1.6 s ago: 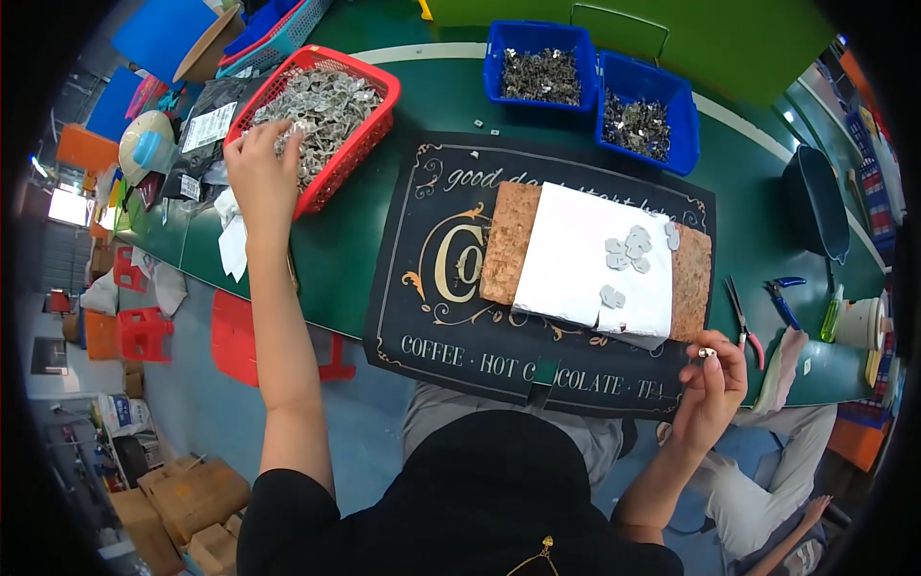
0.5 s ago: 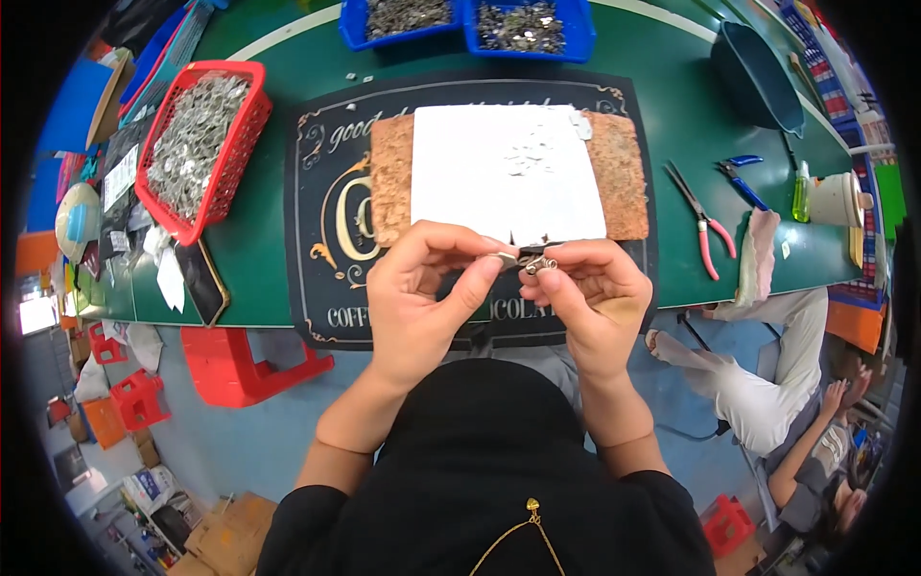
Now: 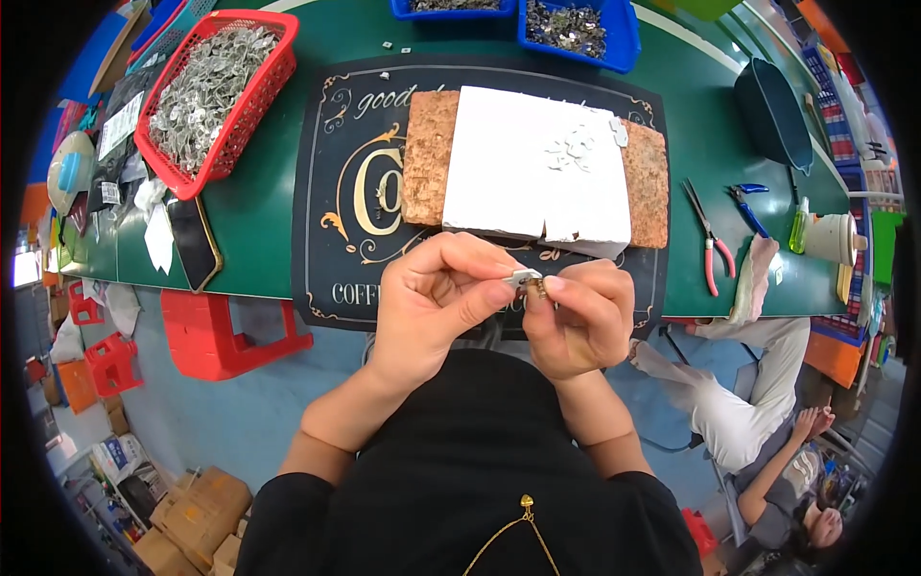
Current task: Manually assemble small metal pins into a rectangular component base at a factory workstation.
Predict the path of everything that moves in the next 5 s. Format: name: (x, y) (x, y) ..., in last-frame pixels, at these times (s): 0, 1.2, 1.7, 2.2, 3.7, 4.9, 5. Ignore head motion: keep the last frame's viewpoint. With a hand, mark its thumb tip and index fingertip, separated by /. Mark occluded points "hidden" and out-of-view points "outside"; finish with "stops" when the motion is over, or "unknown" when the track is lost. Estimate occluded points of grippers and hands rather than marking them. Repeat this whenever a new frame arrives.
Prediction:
flat silver metal base plate: (521, 276) (501, 277) (469, 228) (459, 218) (454, 274) stops
small metal spring clip: (537, 287) (504, 285) (475, 233) (464, 223) (462, 285) (453, 277) (448, 282)
left hand: (503, 293)/(496, 274) (488, 282)/(485, 265) (469, 242)/(466, 186) (454, 229)/(448, 172) (443, 286)/(446, 276) (440, 279)/(434, 260) (443, 286)/(426, 250)
right hand: (524, 285)/(547, 281) (492, 298)/(508, 275) (499, 243)/(495, 235) (492, 223)/(486, 215) (474, 285)/(468, 277) (464, 284)/(468, 274) (465, 288)/(470, 276)

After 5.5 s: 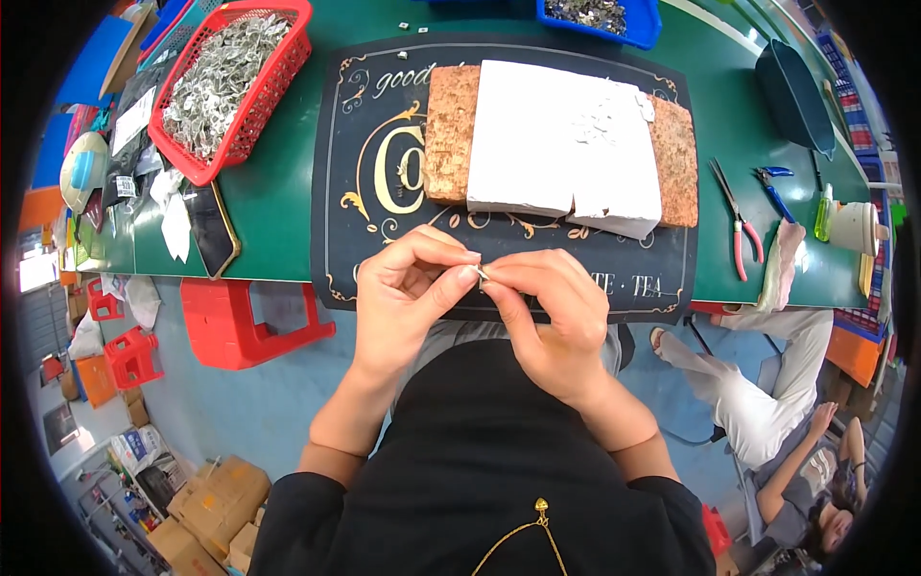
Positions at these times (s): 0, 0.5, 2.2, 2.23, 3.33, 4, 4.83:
flat silver metal base plate: (479, 271) (521, 260) (487, 217) (435, 203) hidden hidden hidden
small metal spring clip: (481, 281) (525, 271) (495, 226) (495, 226) hidden hidden hidden
flat silver metal base plate: hidden hidden hidden hidden (568, 159) (583, 203) (560, 218)
small metal spring clip: hidden hidden hidden hidden (706, 204) (598, 227) (568, 225)
left hand: (474, 277)/(473, 258) (504, 277)/(501, 252) (464, 221)/(469, 202) (425, 207)/(427, 185) (560, 169)/(555, 153) (567, 208)/(564, 178) (540, 233)/(545, 207)
right hand: (494, 281)/(497, 272) (531, 280)/(541, 265) (591, 234)/(601, 219) (630, 224)/(643, 206) (705, 213)/(713, 192) (605, 238)/(612, 214) (574, 229)/(608, 163)

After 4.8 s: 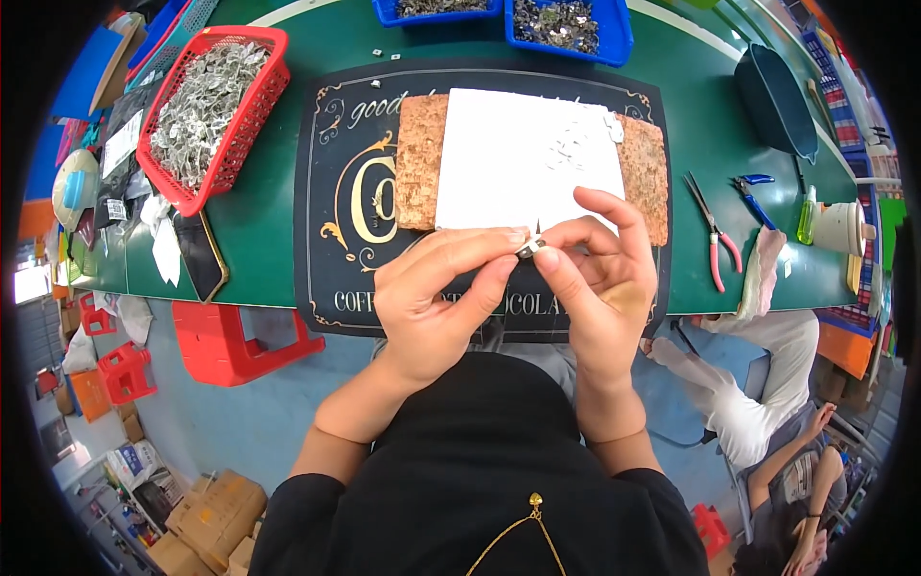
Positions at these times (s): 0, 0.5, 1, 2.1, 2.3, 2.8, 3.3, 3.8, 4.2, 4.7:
flat silver metal base plate: (524, 246) (492, 266) (463, 292) (477, 234) (481, 267) (451, 280) (432, 278) (432, 283) (456, 280) (459, 297)
small metal spring clip: (532, 252) (511, 276) (470, 294) (482, 229) (482, 255) (460, 270) (438, 285) (448, 287) (456, 288) (466, 305)
left hand: (506, 260)/(509, 236) (490, 279)/(486, 258) (458, 295)/(445, 280) (467, 242)/(451, 190) (336, 215)/(325, 194) (386, 242)/(375, 227) (427, 295)/(398, 260) (429, 286)/(411, 263) (451, 300)/(444, 273) (452, 304)/(445, 285)
right hand: (538, 256)/(573, 189) (505, 291)/(512, 252) (470, 301)/(478, 281) (500, 223)/(496, 216) (503, 250)/(502, 244) (468, 294)/(452, 274) (441, 293)/(435, 272) (447, 297)/(441, 278) (468, 291)/(467, 274) (471, 309)/(469, 294)

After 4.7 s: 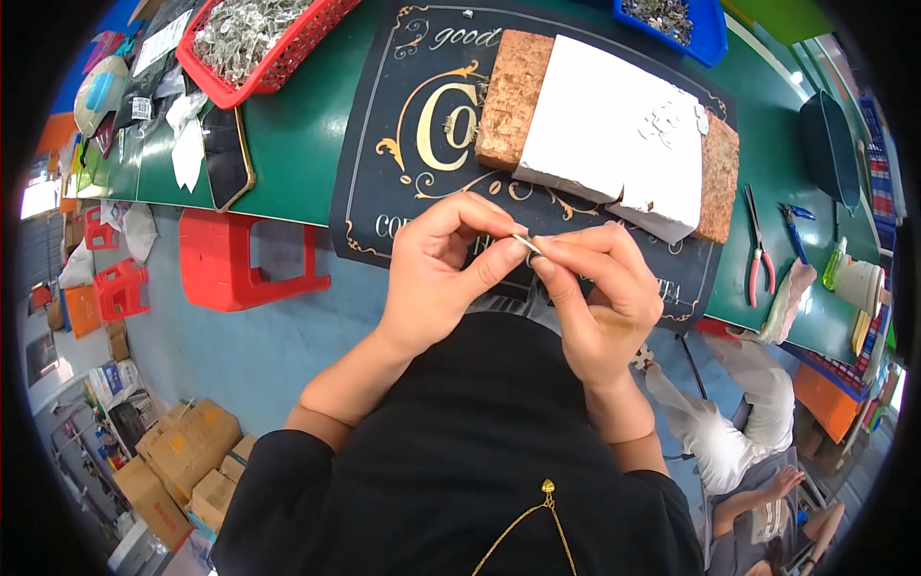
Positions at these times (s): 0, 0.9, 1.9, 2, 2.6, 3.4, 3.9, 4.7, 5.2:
flat silver metal base plate: (525, 243) (552, 182) (555, 183) (555, 182) hidden hidden hidden hidden hidden
small metal spring clip: (531, 253) hidden (558, 190) (558, 189) hidden hidden hidden hidden hidden
flat silver metal base plate: hidden hidden hidden hidden hidden (641, 139) (621, 195) (594, 199) (577, 221)
small metal spring clip: hidden hidden hidden hidden hidden hidden (637, 214) (600, 210) (583, 231)
left hand: (516, 249)/(512, 228) (536, 190)/(533, 147) (542, 198)/(534, 157) (543, 197)/(536, 156) (237, 64)/(225, 48) (626, 141)/(630, 120) (598, 203)/(601, 177) (571, 217)/(581, 195) (563, 238)/(563, 230)
right hand: (535, 260)/(540, 241) (574, 181)/(582, 180) (575, 198)/(582, 187) (576, 198)/(583, 187) (739, 218)/(743, 199) (736, 229)/(744, 213) (643, 220)/(644, 187) (600, 215)/(602, 196) (577, 246)/(584, 223)

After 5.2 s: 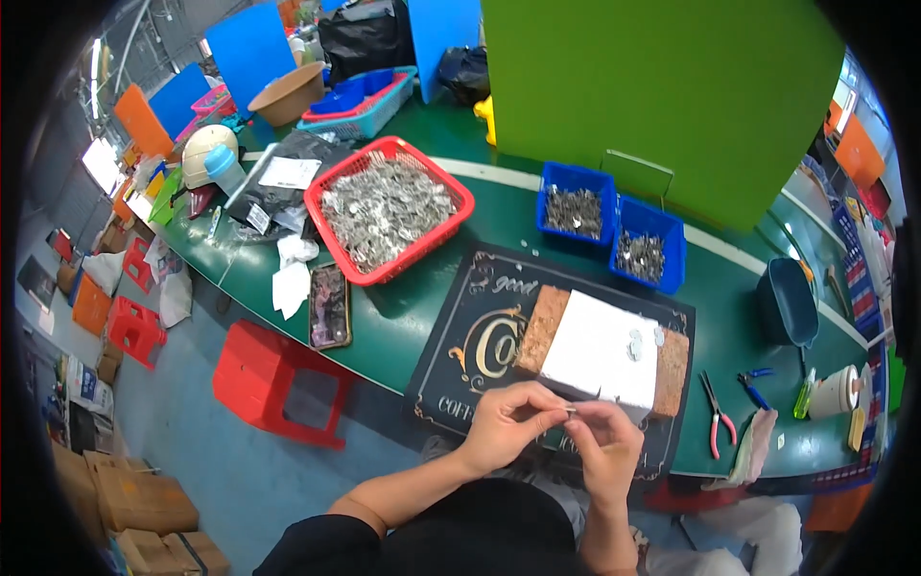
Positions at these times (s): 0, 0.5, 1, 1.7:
flat silver metal base plate: (568, 409) (569, 390) (570, 379) (541, 419)
small metal spring clip: (571, 415) (572, 393) (573, 382) (547, 416)
left hand: (559, 418)/(559, 414) (566, 401)/(580, 353) (571, 387)/(576, 348) (492, 358)/(494, 349)
right hand: (567, 424)/(573, 410) (583, 397)/(585, 393) (584, 386)/(586, 383) (546, 421)/(548, 403)

